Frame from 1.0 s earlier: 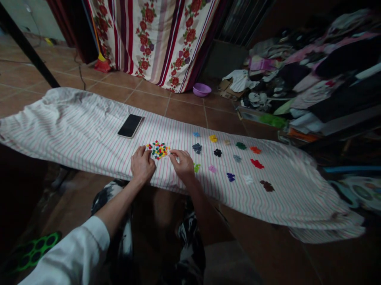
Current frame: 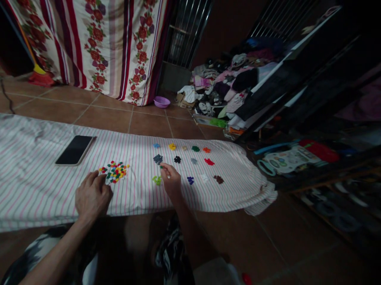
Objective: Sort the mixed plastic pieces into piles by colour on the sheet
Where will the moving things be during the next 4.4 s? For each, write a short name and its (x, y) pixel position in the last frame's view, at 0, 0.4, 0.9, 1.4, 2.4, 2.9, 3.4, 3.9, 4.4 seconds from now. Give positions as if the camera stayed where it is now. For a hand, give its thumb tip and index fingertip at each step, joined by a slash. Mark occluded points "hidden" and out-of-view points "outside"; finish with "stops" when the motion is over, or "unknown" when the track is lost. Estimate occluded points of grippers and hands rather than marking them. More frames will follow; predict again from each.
small green plastic piece: (161, 165) (176, 165) (194, 162) (203, 154) (199, 147) (198, 147) (199, 147) hidden hidden
right hand: (164, 170)/(160, 165) (177, 168)/(175, 165) (194, 164)/(194, 161) (202, 155)/(203, 153) (199, 149)/(199, 148) (199, 148)/(197, 147) (200, 148)/(198, 147) (204, 149)/(202, 148) (187, 147)/(184, 145)

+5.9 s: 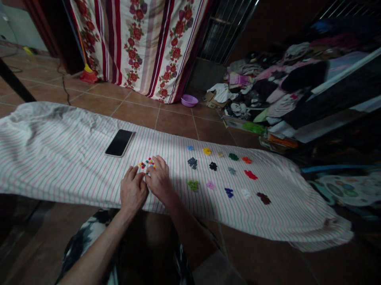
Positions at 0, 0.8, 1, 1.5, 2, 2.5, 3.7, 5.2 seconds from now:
small dark green plastic piece: hidden hidden hidden (151, 163) (166, 165) (197, 163) (241, 160) hidden
right hand: (147, 174)/(145, 173) (144, 172)/(143, 170) (144, 170)/(144, 169) (153, 167)/(151, 165) (167, 168)/(163, 165) (202, 167)/(195, 162) (243, 161)/(240, 159) (230, 160)/(223, 157)

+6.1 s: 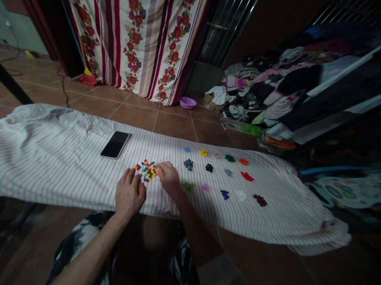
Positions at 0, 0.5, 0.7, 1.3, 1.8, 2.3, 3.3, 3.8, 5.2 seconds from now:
small orange plastic piece: hidden hidden hidden (153, 164) (155, 163) (163, 162) (194, 175) (230, 177) (249, 165)
right hand: (160, 170)/(154, 168) (159, 169)/(154, 166) (159, 169)/(154, 168) (156, 168)/(152, 167) (157, 166)/(153, 166) (165, 166)/(161, 163) (196, 178)/(193, 173) (233, 178)/(230, 175) (252, 165)/(249, 164)

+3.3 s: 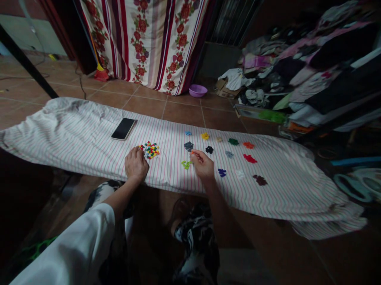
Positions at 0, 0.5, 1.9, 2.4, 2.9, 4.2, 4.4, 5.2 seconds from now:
small orange plastic piece: (191, 153) (227, 156) (255, 148) hidden hidden hidden hidden hidden
right hand: (192, 155)/(191, 152) (229, 156)/(228, 154) (258, 149)/(255, 148) (223, 150)/(222, 146) (112, 212)/(100, 205) (159, 154)/(154, 148) (161, 153)/(156, 148) (161, 146)/(156, 142)

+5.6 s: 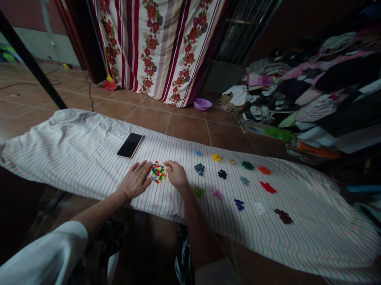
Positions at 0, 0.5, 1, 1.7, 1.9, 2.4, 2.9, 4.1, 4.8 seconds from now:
small green plastic piece: hidden hidden hidden hidden hidden (162, 163) (165, 162) (182, 171) (250, 165)
left hand: (152, 179)/(153, 165) (150, 177)/(150, 174) (147, 179)/(150, 176) (147, 179)/(150, 175) stops
right hand: (169, 167)/(162, 164) (169, 184)/(158, 184) (166, 182)/(157, 185) (169, 169)/(163, 168) (167, 167)/(161, 164) (166, 166)/(160, 164) (167, 165)/(163, 162) (185, 176)/(181, 172) (251, 166)/(251, 164)

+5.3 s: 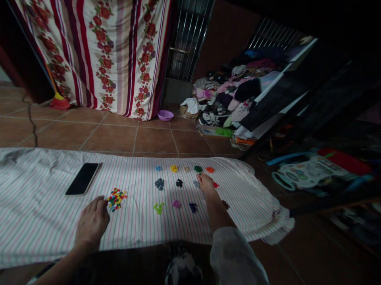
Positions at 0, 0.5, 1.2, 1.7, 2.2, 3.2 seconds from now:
right hand: (198, 173)/(202, 173) (199, 171)/(202, 172) (199, 173)/(202, 172) (199, 172)/(202, 172) (185, 172)/(187, 170) (124, 193)/(121, 190)

